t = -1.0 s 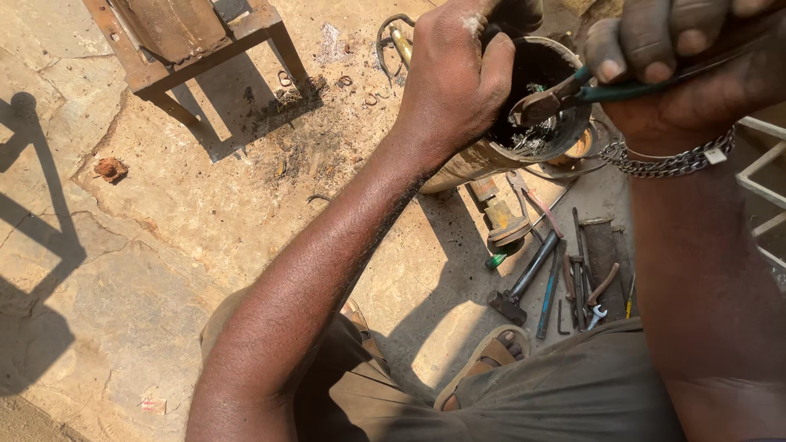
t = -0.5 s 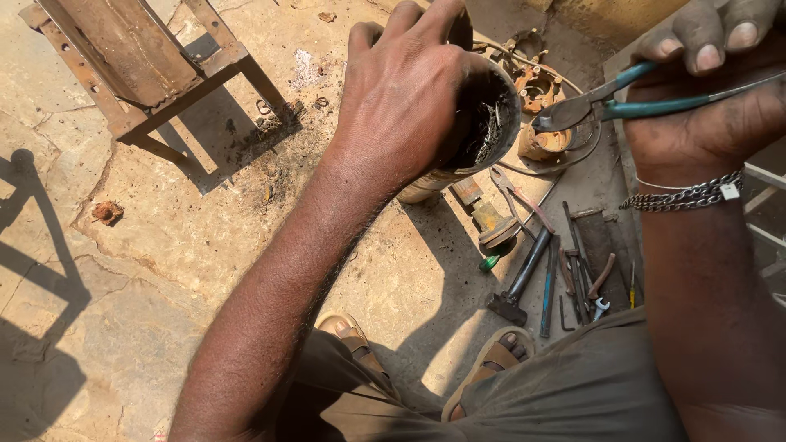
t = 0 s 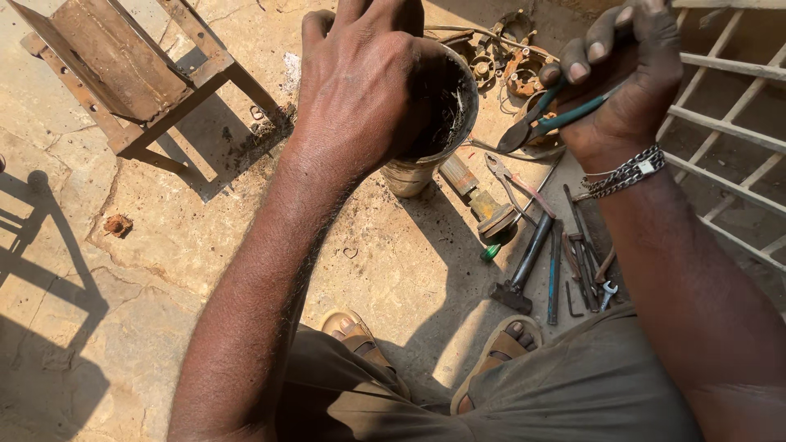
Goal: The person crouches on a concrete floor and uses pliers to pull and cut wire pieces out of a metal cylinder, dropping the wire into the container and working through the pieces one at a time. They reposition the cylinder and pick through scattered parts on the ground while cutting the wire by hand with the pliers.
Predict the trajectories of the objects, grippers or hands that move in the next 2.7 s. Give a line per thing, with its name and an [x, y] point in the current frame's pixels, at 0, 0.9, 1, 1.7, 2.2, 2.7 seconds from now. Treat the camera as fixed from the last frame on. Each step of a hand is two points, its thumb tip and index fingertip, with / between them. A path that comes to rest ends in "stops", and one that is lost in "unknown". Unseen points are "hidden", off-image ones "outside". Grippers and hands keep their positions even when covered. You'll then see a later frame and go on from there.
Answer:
teal-handled wire cutters: [550, 113] [429, 212] stops
pliers with one pink handle: [513, 187] [497, 167] [508, 184] outside [565, 65] [541, 78]
left hand: [410, 82]/[438, 54] [439, 86]/[420, 50] [436, 62]/[400, 40] [415, 10]/outside [418, 21]/[443, 3] [427, 19]/outside
right hand: [651, 3]/[619, 32] [495, 146]/[503, 137] [507, 183]/[526, 162] [636, 96]/[639, 43] [642, 106]/[660, 50] [597, 124]/[638, 45]

